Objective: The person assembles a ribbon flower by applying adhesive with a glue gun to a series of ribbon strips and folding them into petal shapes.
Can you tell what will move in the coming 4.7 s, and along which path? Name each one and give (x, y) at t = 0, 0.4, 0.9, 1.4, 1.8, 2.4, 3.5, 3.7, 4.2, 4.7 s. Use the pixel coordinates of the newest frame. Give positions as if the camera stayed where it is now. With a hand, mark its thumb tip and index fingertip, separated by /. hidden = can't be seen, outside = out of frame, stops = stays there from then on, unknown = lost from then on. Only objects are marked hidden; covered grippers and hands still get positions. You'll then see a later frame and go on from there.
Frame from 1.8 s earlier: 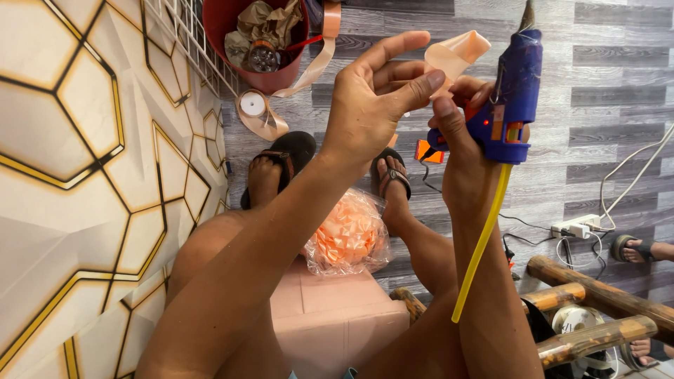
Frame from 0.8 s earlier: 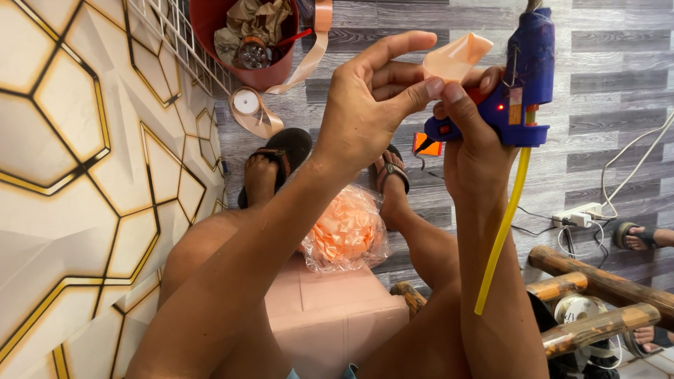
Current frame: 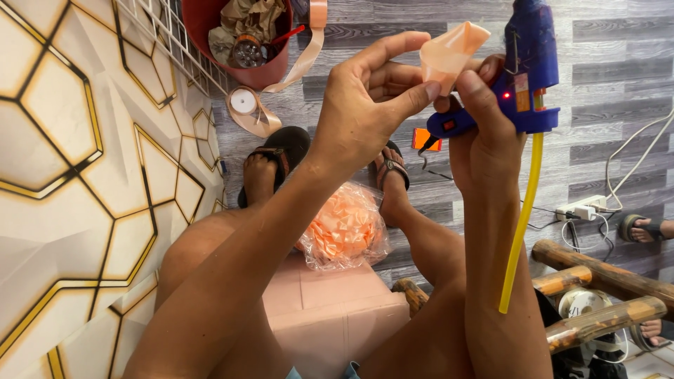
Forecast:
blue hot glue gun: (527, 74) (521, 76) (570, 87) (591, 119) (636, 164) (650, 189) (494, 60) (485, 66) (570, 101) (617, 125)
folded peach ribbon petal: (451, 53) (450, 57) (425, 131) hidden hidden hidden hidden hidden hidden hidden
peach ribbon strip: hidden hidden hidden hidden hidden hidden (412, 78) (413, 92) (471, 124) (490, 143)
peach ribbon strip: hidden hidden hidden hidden hidden hidden (408, 73) (402, 74) (339, 144) (343, 153)
left hand: (442, 89)/(429, 42) (437, 91)/(425, 40) (403, 146)/(413, 121) (335, 197)/(338, 200) (337, 143)/(336, 142) (352, 148)/(352, 146) (384, 76)/(381, 61) (397, 75)/(393, 65) (337, 139)/(335, 135) (337, 126)/(313, 120)
right hand: (461, 78)/(479, 80) (449, 83)/(475, 75) (526, 66)/(529, 73) (562, 81)/(572, 73) (617, 118)/(602, 131) (629, 149)/(626, 153) (434, 72)/(460, 72) (429, 89)/(453, 87) (495, 122)/(522, 118) (500, 127)/(528, 127)

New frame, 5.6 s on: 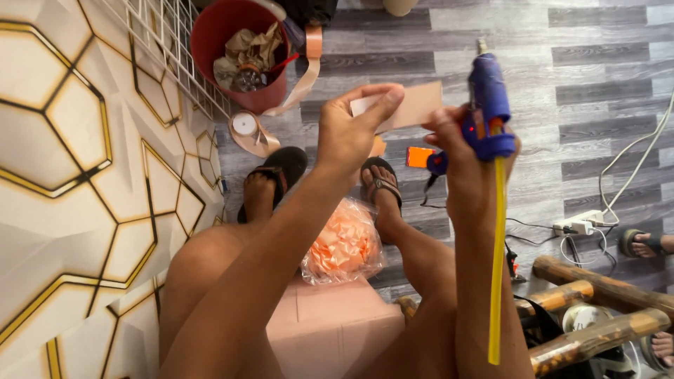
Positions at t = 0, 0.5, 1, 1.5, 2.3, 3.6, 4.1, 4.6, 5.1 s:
blue hot glue gun: (489, 111) (447, 155) (439, 148) (447, 144) (446, 143) (491, 109) (487, 109) (490, 110) (473, 116)
peach ribbon strip: (402, 106) (396, 75) (405, 77) (404, 76) (407, 82) (418, 109) (412, 108) stops
left hand: (405, 86)/(400, 79) (393, 65)/(391, 56) (404, 65)/(401, 57) (403, 66)/(400, 57) (407, 73)/(404, 65) (431, 103)/(430, 96) (432, 106)/(431, 101) (436, 107)/(432, 104) (429, 115)/(426, 95)
right hand: (431, 104)/(443, 114) (416, 151)/(426, 165) (410, 147)/(431, 171) (418, 147)/(438, 172) (419, 146)/(444, 180) (451, 120)/(459, 113) (437, 125)/(456, 129) (437, 123)/(458, 131) (422, 134)/(450, 137)

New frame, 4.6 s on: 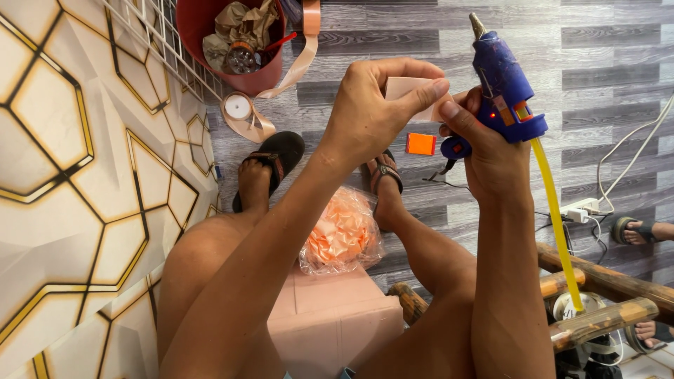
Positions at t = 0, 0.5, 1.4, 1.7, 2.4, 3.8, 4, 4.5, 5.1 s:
blue hot glue gun: (505, 91) (486, 97) (445, 129) (449, 124) (449, 126) (470, 109) (505, 90) (508, 92) (499, 92)
peach ribbon strip: (419, 91) (417, 91) (374, 39) (380, 40) (383, 39) (393, 49) (409, 68) (414, 82) (410, 86)
left hand: (448, 86)/(442, 84) (438, 96)/(435, 73) (394, 31)/outside (400, 36)/outside (403, 35)/outside (406, 43)/(390, 11) (420, 64)/(412, 33) (437, 85)/(427, 50) (438, 91)/(430, 60)
right hand: (445, 104)/(469, 113) (429, 117)/(459, 121) (408, 126)/(435, 154) (413, 121)/(445, 154) (415, 120)/(445, 152) (431, 115)/(446, 122) (456, 96)/(462, 99) (449, 104)/(465, 107) (441, 106)/(460, 113)

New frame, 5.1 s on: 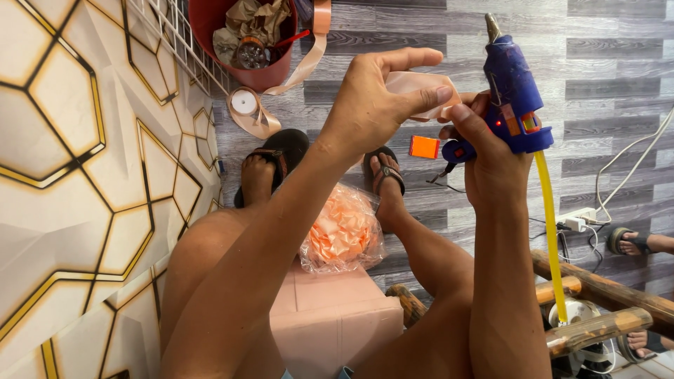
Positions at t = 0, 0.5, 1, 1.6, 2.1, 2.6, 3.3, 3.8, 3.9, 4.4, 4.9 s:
blue hot glue gun: (513, 95) (516, 97) (524, 95) (519, 96) (510, 96) (515, 95) (474, 141) (459, 133) (458, 133) (459, 134) (465, 132)
peach ribbon strip: (423, 85) (423, 88) (429, 87) (425, 83) (422, 85) (420, 83) (424, 45) stops
left hand: (453, 91)/(444, 60) (455, 94)/(446, 55) (449, 108)/outside (455, 92)/(415, 17) (453, 92)/(404, 18) (453, 89)/(409, 21) (405, 35)/outside (408, 35)/outside (407, 33)/outside (407, 34)/outside (405, 33)/outside
right hand: (453, 107)/(472, 115) (451, 107)/(477, 117) (456, 108)/(481, 116) (453, 106)/(476, 114) (442, 109)/(470, 119) (456, 107)/(473, 113) (436, 135)/(446, 138) (425, 127)/(447, 156) (426, 128)/(449, 158) (426, 127)/(443, 150) (431, 126)/(452, 155)

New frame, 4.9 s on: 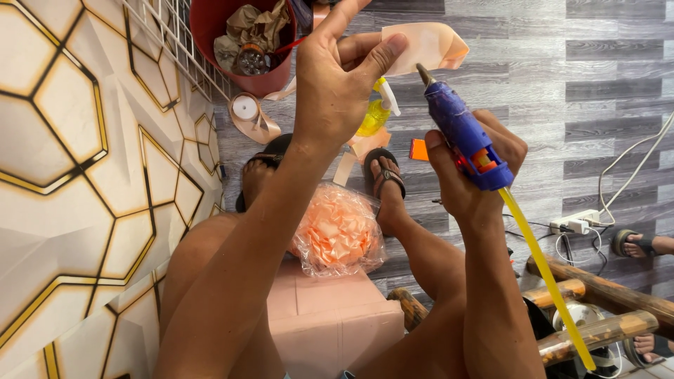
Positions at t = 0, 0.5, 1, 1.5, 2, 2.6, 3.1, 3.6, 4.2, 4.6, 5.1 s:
blue hot glue gun: (464, 135) (448, 135) (541, 90) (543, 91) (549, 93) (545, 94) (533, 93) (516, 104) (446, 129) stops
peach ribbon strip: (425, 46) (411, 43) (443, 73) (448, 85) (459, 82) (452, 84) (449, 93) (421, 85) (405, 56) stops
left hand: (404, 38)/outside (405, 39)/outside (423, 61)/(394, 17) (426, 63)/(429, 53) (446, 101)/(436, 64) (441, 94)/(428, 72) (436, 93)/(418, 49) (407, 84)/(385, 25) (387, 57)/(371, 23) (389, 57)/(373, 22) (390, 58)/outside
right hand: (431, 130)/(452, 158) (420, 136)/(431, 152) (475, 97)/(493, 102) (472, 98)/(497, 108) (476, 96)/(501, 105) (469, 97)/(497, 108) (462, 105)/(488, 110) (469, 102)/(470, 106) (418, 130)/(439, 155) (421, 130)/(449, 157) (422, 130)/(446, 155)

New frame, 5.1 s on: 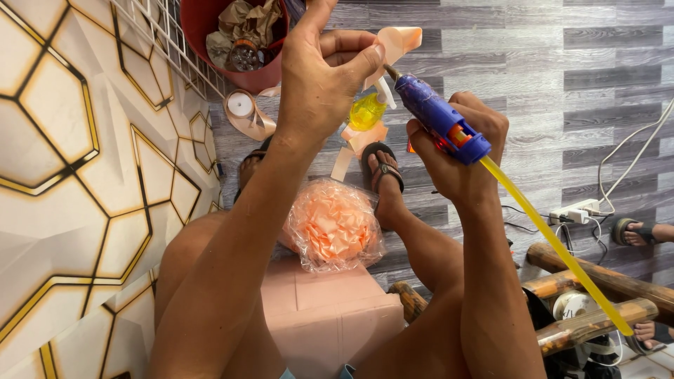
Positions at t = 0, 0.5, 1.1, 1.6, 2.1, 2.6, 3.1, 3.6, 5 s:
blue hot glue gun: (439, 118) (436, 118) (478, 97) (495, 87) (512, 79) (519, 77) (524, 81) (523, 82) (565, 88)
peach ribbon strip: (395, 45) (391, 46) (387, 21) (429, 47) (447, 48) (454, 51) (452, 55) (452, 66) (394, 181)
left hand: (379, 49)/outside (379, 48)/outside (368, 32)/outside (415, 61)/(388, 20) (430, 67)/(399, 11) (438, 75)/(407, 11) (446, 90)/(412, 17) (450, 98)/(415, 27) (368, 179)/(390, 166)
right hand: (414, 122)/(440, 147) (413, 120)/(440, 147) (443, 105)/(480, 104) (425, 97)/(439, 85) (444, 86)/(469, 93) (452, 84)/(477, 89) (455, 88)/(479, 94) (457, 90)/(478, 95) (513, 80)/(520, 94)

